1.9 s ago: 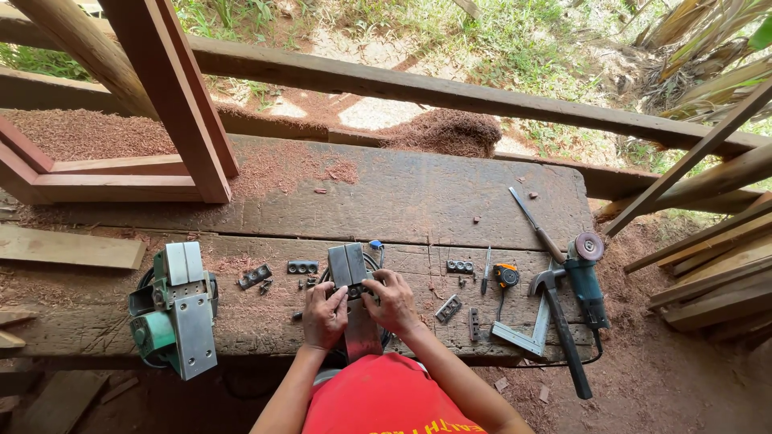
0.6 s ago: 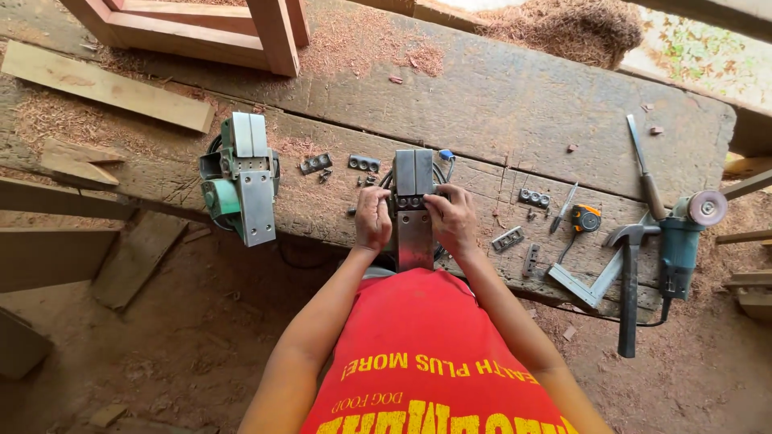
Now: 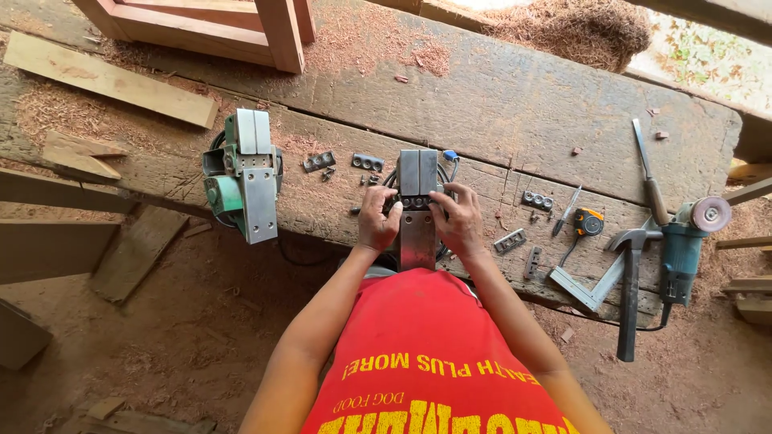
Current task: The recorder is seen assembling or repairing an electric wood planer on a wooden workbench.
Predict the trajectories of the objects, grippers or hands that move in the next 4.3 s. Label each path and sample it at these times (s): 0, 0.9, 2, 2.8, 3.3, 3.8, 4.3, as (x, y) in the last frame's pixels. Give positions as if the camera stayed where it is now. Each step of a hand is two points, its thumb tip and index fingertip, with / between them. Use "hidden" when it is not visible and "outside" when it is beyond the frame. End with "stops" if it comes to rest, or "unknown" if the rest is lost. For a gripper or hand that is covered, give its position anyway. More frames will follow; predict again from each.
black T-handle socket wrench: (443, 252) (443, 252) hidden (460, 244) (481, 199) (410, 202) (407, 184)
left hand: (398, 205)/(393, 193) (400, 206)/(393, 188) (412, 202)/(405, 196) stops
right hand: (430, 207)/(434, 194) (431, 205)/(437, 198) (430, 205)/(435, 197) (463, 252)/(472, 239) (481, 209)/(485, 205) (424, 203)/(419, 195) (413, 211)/(409, 192)

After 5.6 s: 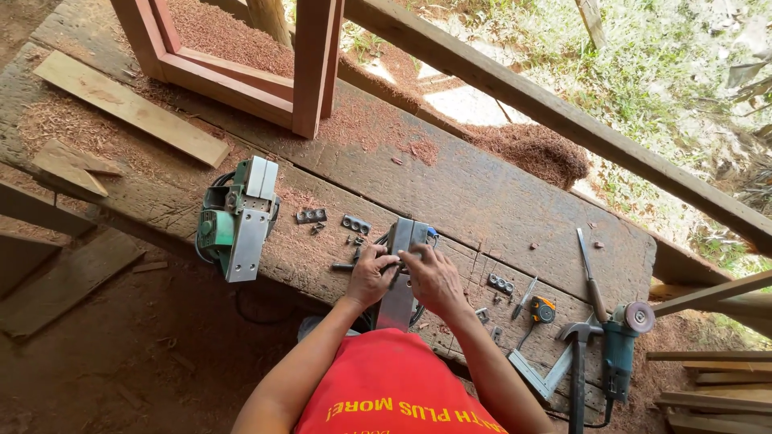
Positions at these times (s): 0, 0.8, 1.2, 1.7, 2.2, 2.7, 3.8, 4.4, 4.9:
right hand: (406, 264)/(414, 243) (401, 277)/(410, 250) (404, 276)/(404, 260) (416, 271)/(417, 262) (416, 273)/(420, 262) (417, 270)/(408, 248) (405, 285)/(398, 263) (392, 278)/(397, 256) (403, 278)/(395, 259)

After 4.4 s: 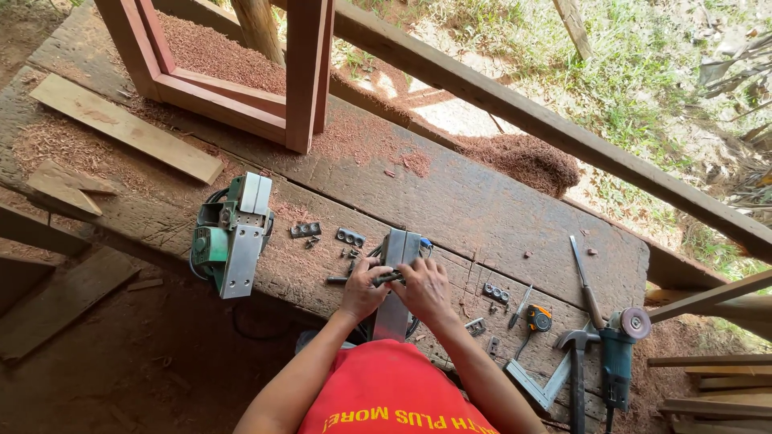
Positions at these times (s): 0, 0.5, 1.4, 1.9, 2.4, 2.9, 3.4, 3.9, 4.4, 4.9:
black T-handle socket wrench: (388, 277) (393, 277) (398, 266) (395, 277) (403, 277) (407, 278) (399, 281) (416, 281) (464, 298) (439, 295)
right hand: (388, 287)/(393, 266) (399, 287)/(391, 269) (395, 277)/(407, 261) (400, 284)/(407, 264) (415, 272)/(422, 248) (409, 278)/(419, 255) (398, 292)/(406, 263) (413, 269)/(414, 265) (473, 291)/(472, 289) (430, 291)/(428, 294)

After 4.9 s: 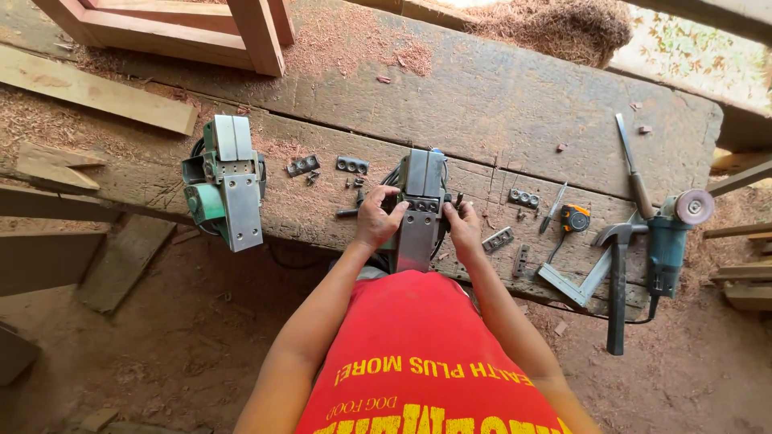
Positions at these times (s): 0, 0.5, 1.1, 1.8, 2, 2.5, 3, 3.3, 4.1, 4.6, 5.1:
black T-handle socket wrench: (457, 205) (463, 196) (466, 194) (458, 195) (459, 196) (458, 194) (455, 201) (441, 199) (439, 208) (439, 213) (432, 208)
left hand: (406, 204)/(397, 194) (404, 201)/(391, 184) (403, 200)/(393, 186) (401, 193)/(391, 185) (403, 195)/(391, 186) (403, 196)/(389, 184) (405, 197)/(390, 185) (407, 196)/(389, 183) (415, 197)/(406, 174) (423, 208)/(431, 196) (429, 215)/(428, 201)
right hand: (447, 202)/(446, 206) (449, 198)/(449, 197) (443, 195)/(452, 194) (445, 200)/(442, 195) (445, 199)/(443, 194) (448, 193)/(448, 191) (460, 216)/(458, 200) (448, 203)/(446, 192) (444, 207)/(443, 174) (448, 219)/(450, 202) (447, 212)/(445, 194)

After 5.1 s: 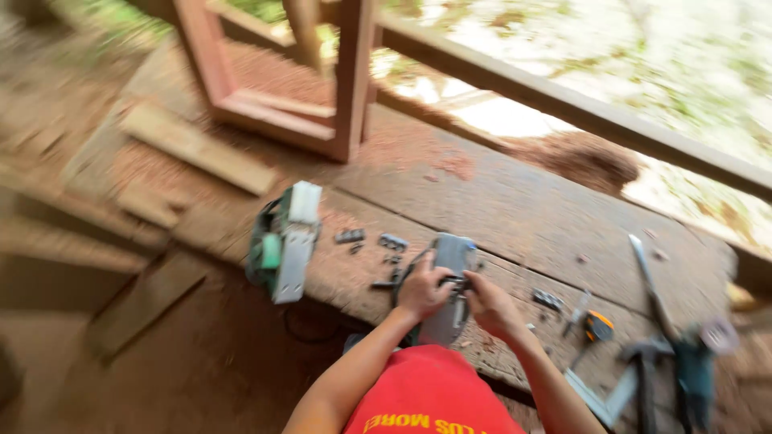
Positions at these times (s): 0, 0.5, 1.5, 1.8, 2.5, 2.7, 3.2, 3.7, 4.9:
grey electric planer with metal sole: (448, 289) (438, 287) (425, 285) stops
black T-handle socket wrench: (457, 282) (451, 277) (447, 270) (446, 268) (444, 271) (441, 264) (444, 267) (440, 285) (438, 285)
left hand: (454, 288)/(454, 276) (442, 283)/(446, 275) (434, 284)/(426, 266) (427, 282)/(430, 271) (428, 280)/(420, 265) (424, 275)/(424, 268) stops
right hand: (471, 287)/(471, 271) (454, 283)/(470, 260) (451, 299)/(443, 277) (441, 284)/(455, 267) (434, 288)/(448, 275) (437, 282)/(444, 259) (442, 280)/(455, 270) (445, 295)/(448, 275) (446, 293)/(444, 277)

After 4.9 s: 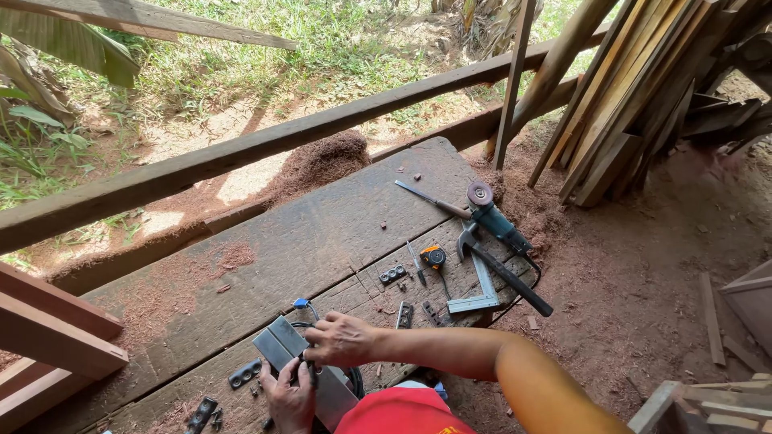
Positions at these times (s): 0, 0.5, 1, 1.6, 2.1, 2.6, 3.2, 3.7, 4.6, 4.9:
black T-handle socket wrench: (310, 368) (300, 342) (299, 343) (295, 346) (308, 359) (303, 357) (305, 358) (307, 367) (306, 361) (313, 370)
right hand: (322, 365)/(308, 357) (331, 365)/(306, 357) (315, 359)/(296, 346) (319, 359)/(295, 350) (305, 358)/(283, 348) (305, 366)/(298, 349) (302, 362)/(300, 342) (318, 364)/(308, 355) (304, 357)/(294, 338) (321, 362)/(306, 356)

